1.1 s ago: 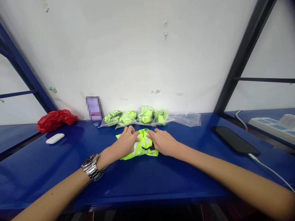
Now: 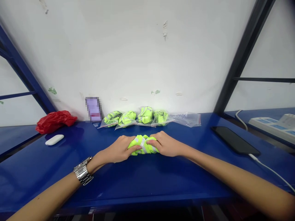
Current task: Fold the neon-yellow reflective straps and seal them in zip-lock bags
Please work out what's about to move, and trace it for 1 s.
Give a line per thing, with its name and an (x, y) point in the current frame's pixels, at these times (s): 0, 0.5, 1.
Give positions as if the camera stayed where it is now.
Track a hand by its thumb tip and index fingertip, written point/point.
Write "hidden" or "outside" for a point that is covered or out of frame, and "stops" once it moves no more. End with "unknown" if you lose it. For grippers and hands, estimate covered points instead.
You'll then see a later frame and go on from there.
neon-yellow reflective strap: (143, 145) (143, 141) (144, 139)
left hand: (141, 146)/(137, 149) (140, 135)/(139, 131) (144, 142)/(144, 128)
right hand: (147, 141)/(154, 148) (148, 132)/(148, 134) (143, 147)/(146, 133)

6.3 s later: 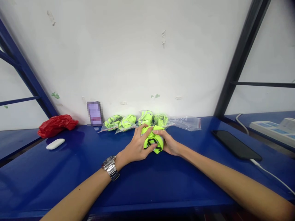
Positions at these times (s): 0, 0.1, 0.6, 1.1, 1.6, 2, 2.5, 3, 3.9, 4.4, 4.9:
neon-yellow reflective strap: (153, 139) (152, 139) (155, 139) (153, 139) (152, 140) (153, 140) (153, 142) (153, 141) (152, 137) (152, 137) (169, 116)
left hand: (155, 145)/(154, 127) (152, 143)/(153, 127) (159, 147)/(155, 126) (148, 134)/(151, 125) (148, 131)/(150, 125) (156, 140)/(151, 122) (159, 161)/(156, 128) (152, 151)/(155, 129) (153, 148)/(154, 124) (154, 148)/(151, 120) (156, 133)/(154, 118)
right hand: (153, 132)/(150, 130) (155, 128)/(148, 126) (158, 126)/(157, 133) (153, 127)/(149, 124) (146, 149)/(145, 131) (147, 145)/(147, 138) (150, 144)/(147, 135) (152, 128)/(149, 131) (147, 138)/(146, 128) (149, 136)/(148, 128) (169, 114)/(170, 111)

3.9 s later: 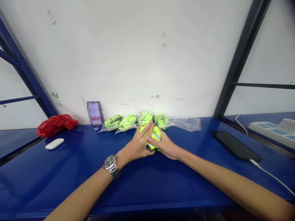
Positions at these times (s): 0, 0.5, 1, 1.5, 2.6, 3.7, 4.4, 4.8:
neon-yellow reflective strap: (153, 138) (153, 137) (170, 116) (189, 104) (167, 124) (160, 135) (157, 136) (158, 138)
clear zip-lock bag: (185, 123) (185, 123) (185, 123) hidden (141, 135) (133, 137) (133, 134) (127, 139)
left hand: (154, 148)/(155, 124) (155, 148)/(152, 120) (157, 134)/(155, 118) unknown
right hand: (148, 138)/(147, 128) (150, 136)/(149, 128) (170, 114)/(171, 111) (190, 101)/(193, 100) (168, 121)/(166, 118) (160, 134)/(156, 125) (157, 136)/(154, 125) (155, 137)/(153, 128)

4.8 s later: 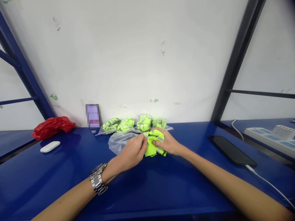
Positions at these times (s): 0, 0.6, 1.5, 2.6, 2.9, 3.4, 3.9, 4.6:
neon-yellow reflective strap: (155, 142) (157, 137) (154, 140) (153, 145) (150, 142) (151, 145) (146, 145) (146, 147)
clear zip-lock bag: (124, 143) (130, 131) (131, 141) (130, 141) (131, 141) (137, 140) (139, 142) (143, 148)
left hand: (147, 141)/(144, 146) (145, 146)/(145, 147) (156, 154)/(157, 158) (146, 153)/(152, 140) (146, 154)/(152, 139) (146, 156)/(150, 135) (152, 156)/(156, 139) (151, 156)/(152, 138)
right hand: (153, 142)/(150, 133) (158, 133)/(155, 131) (154, 136)/(157, 130) (144, 149)/(147, 135) (144, 149)/(147, 136) (159, 151)/(147, 133) (148, 149)/(150, 146) (143, 155)/(145, 146)

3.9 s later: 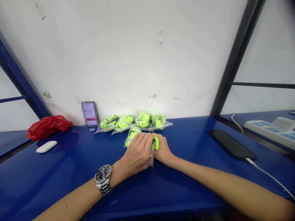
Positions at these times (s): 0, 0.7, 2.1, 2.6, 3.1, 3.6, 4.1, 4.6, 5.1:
neon-yellow reflective strap: (145, 142) (146, 146) (146, 140) (147, 143) (139, 141) (146, 147) (139, 143) (137, 140) (143, 136)
clear zip-lock bag: (137, 141) (142, 147) (143, 141) (146, 145) (142, 145) (147, 150) (141, 146) (139, 144) (143, 137)
left hand: (152, 154)/(156, 137) (150, 154)/(151, 135) (150, 149)/(145, 126) (153, 153)/(148, 128) (156, 154)/(163, 139) (153, 157)/(151, 132) (155, 157)/(161, 140) (154, 157)/(161, 143) (139, 146)/(140, 146)
right hand: (147, 147)/(149, 144) (142, 154)/(144, 144) (154, 140)/(153, 139) (147, 141)/(144, 136) (152, 142)/(158, 143) (153, 146)/(154, 146) (154, 143)/(161, 143) (150, 151)/(156, 153) (155, 133)/(151, 126)

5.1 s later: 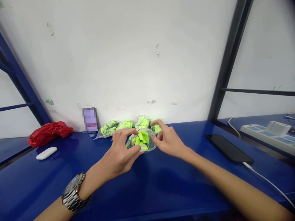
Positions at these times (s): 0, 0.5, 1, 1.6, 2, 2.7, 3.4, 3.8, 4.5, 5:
neon-yellow reflective strap: (142, 141) (138, 141) (144, 151) (145, 148) stops
left hand: (137, 150)/(139, 149) (128, 134)/(124, 132) (129, 132)/(123, 131) (128, 128)/(129, 127) (128, 130)/(127, 132) (132, 131)/(132, 133) (133, 132)/(131, 133) (131, 134)/(130, 135) (135, 133)/(132, 135) (134, 131)/(131, 134)
right hand: (153, 138)/(150, 131) (150, 137)/(149, 135) (155, 131)/(155, 131) (156, 126)/(155, 128) (156, 128)/(159, 132) (152, 131)/(153, 132) (153, 132)/(154, 133) (153, 132)/(154, 133) (147, 133)/(149, 134) (151, 130)/(150, 131)

